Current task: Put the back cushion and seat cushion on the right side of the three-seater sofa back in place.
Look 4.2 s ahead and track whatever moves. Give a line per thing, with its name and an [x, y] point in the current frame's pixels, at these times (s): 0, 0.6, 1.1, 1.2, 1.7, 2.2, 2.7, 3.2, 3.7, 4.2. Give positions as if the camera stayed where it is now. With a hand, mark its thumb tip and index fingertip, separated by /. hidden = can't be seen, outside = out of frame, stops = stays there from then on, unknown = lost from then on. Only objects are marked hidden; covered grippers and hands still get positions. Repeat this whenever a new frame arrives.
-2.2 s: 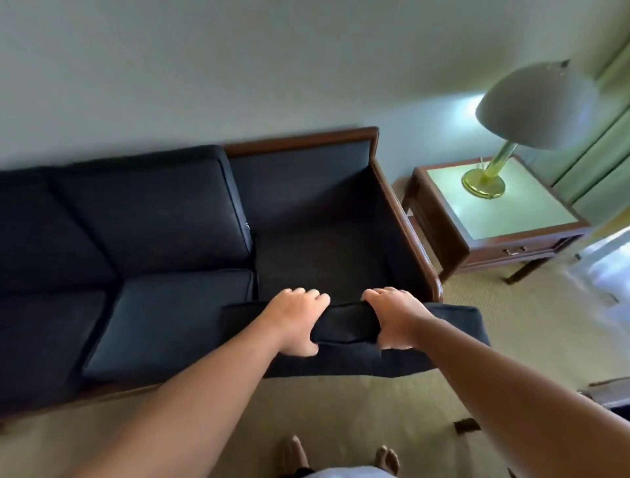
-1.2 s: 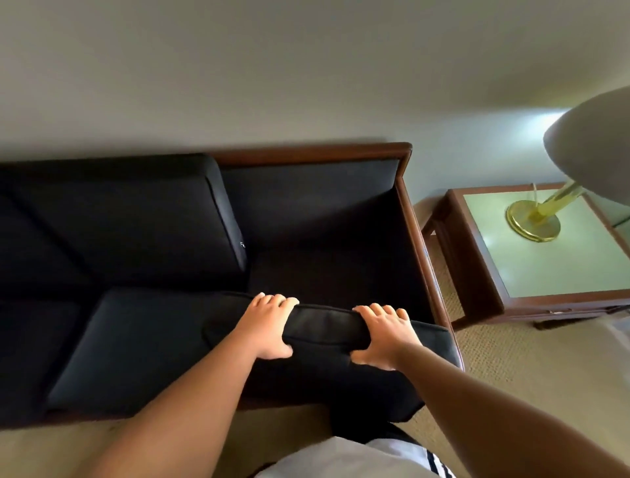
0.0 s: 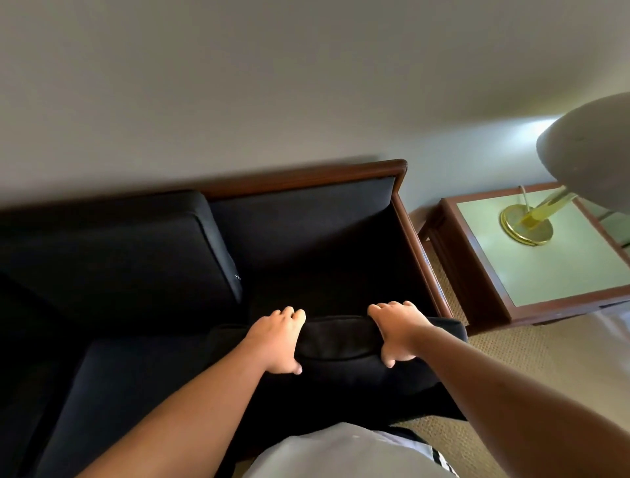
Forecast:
black sofa back cushion: [337, 363] [331, 347] [329, 336] [329, 335] [327, 327] [326, 322] [327, 321] [330, 338] [336, 321] [332, 311]
left hand: [303, 367]/[299, 320] [296, 354]/[290, 307] [294, 339]/[287, 291] [295, 335]/[285, 286] [294, 306]/[289, 280] [286, 288]/[283, 283] [284, 289]/[280, 284] [297, 299]/[282, 318] [297, 249]/[282, 276] [309, 261]/[287, 272]
right hand: [387, 364]/[376, 325] [374, 344]/[363, 294] [371, 330]/[358, 277] [367, 328]/[357, 275] [346, 290]/[350, 272] [344, 276]/[348, 272] [344, 276]/[351, 274] [344, 296]/[360, 303] [345, 246]/[360, 261] [343, 253]/[357, 267]

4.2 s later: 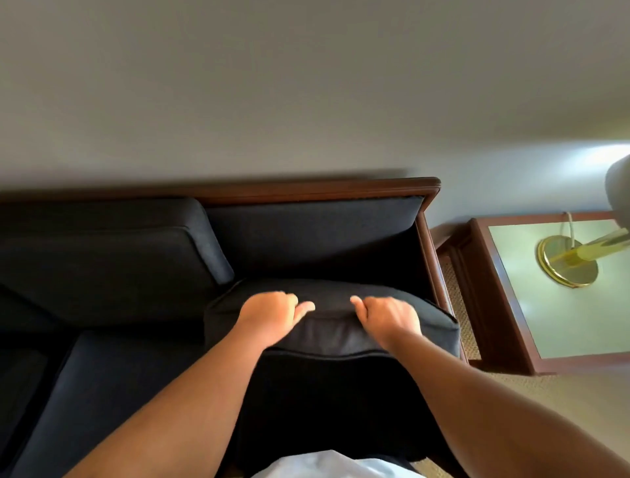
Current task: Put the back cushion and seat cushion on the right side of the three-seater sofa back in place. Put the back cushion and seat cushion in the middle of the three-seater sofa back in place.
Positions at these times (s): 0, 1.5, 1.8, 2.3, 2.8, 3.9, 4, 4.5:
black sofa back cushion: [333, 350] [321, 253] stops
left hand: [312, 302]/[286, 309] [270, 244]/[281, 215] [269, 244]/[280, 216] [208, 365]/[207, 340] [129, 395]/[139, 385] outside outside outside
right hand: [353, 296]/[368, 310] [364, 263]/[349, 224] [373, 263]/[349, 226] [290, 320]/[284, 295] [205, 385]/[200, 365] outside outside outside/[44, 464]

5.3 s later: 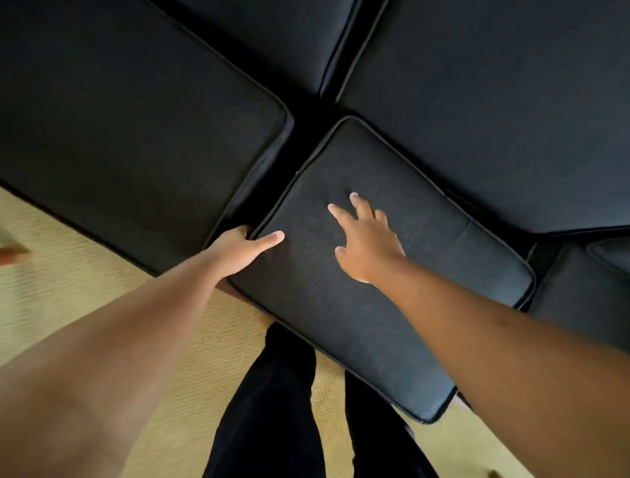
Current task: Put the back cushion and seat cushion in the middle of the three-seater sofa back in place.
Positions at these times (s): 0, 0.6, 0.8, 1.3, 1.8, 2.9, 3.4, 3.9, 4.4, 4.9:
black zippered sofa back cushion: [379, 266] [393, 286] [413, 304] outside outside outside outside outside outside outside
left hand: [285, 233]/[259, 236] [292, 253]/[294, 273] [327, 282]/[302, 281] outside outside outside unknown
right hand: [341, 245]/[335, 202] [354, 264]/[351, 224] [388, 296]/[397, 244] outside outside outside unknown

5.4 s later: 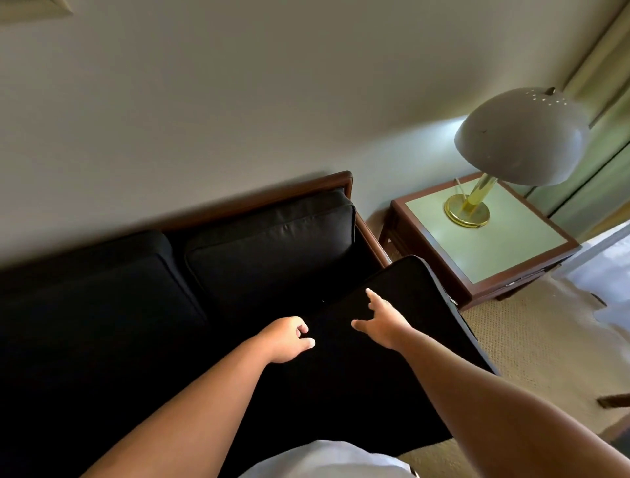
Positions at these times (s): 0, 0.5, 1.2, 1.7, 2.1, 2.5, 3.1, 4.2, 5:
large black sofa seat cushion: [98, 315] [98, 315] [98, 315] [97, 313] [87, 339] [72, 376] [65, 416] [137, 428] [119, 452]
left hand: [313, 341]/[307, 330] [143, 360]/[143, 352] outside outside outside outside outside outside/[91, 477] [67, 457]/[81, 449]
right hand: [353, 323]/[367, 288] [206, 321]/[203, 309] [52, 272]/[85, 241] [40, 277]/[85, 243] [52, 351]/[73, 289] [39, 405]/[57, 328] [19, 449]/[63, 371] outside/[174, 416] outside/[130, 422]

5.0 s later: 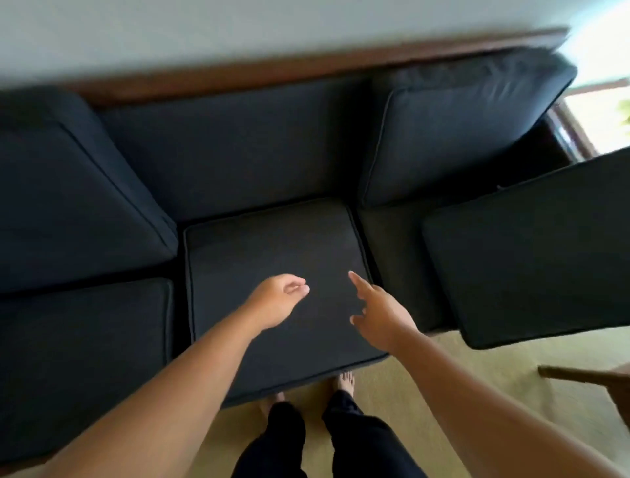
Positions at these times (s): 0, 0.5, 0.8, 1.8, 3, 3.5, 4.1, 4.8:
black zippered sofa back cushion: [537, 256] [537, 256] [537, 256] [454, 274] [406, 228] [364, 233] [343, 226] [324, 237]
left hand: [307, 288]/[307, 284] [517, 228]/[507, 220] outside outside [615, 271]/outside [531, 385]/[544, 332] [432, 256]/[389, 181] [382, 202]/[366, 121]
right hand: [352, 314]/[353, 267] [582, 280]/[580, 231] outside outside outside outside/[597, 224] [476, 214]/[441, 124] [428, 221]/[420, 161]

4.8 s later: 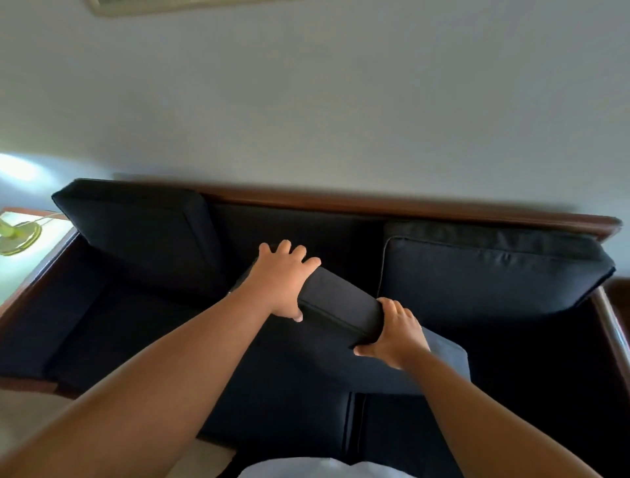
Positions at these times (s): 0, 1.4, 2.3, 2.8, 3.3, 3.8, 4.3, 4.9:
black zippered sofa back cushion: [345, 330] [276, 314] [256, 296] [266, 292] [282, 242] [287, 239] [286, 246] [282, 259]
left hand: [303, 318]/[317, 258] [240, 319]/[255, 274] [222, 301]/[231, 264] [230, 301]/[243, 260] [252, 236]/[252, 205] [259, 233]/[261, 202] [259, 232]/[262, 203] [163, 363]/[173, 332]
right hand: [351, 349]/[376, 297] [300, 333]/[321, 287] [279, 311]/[292, 278] [295, 312]/[302, 274] [308, 248]/[319, 205] [310, 240]/[320, 196] [315, 241]/[318, 196] [233, 356]/[228, 320]

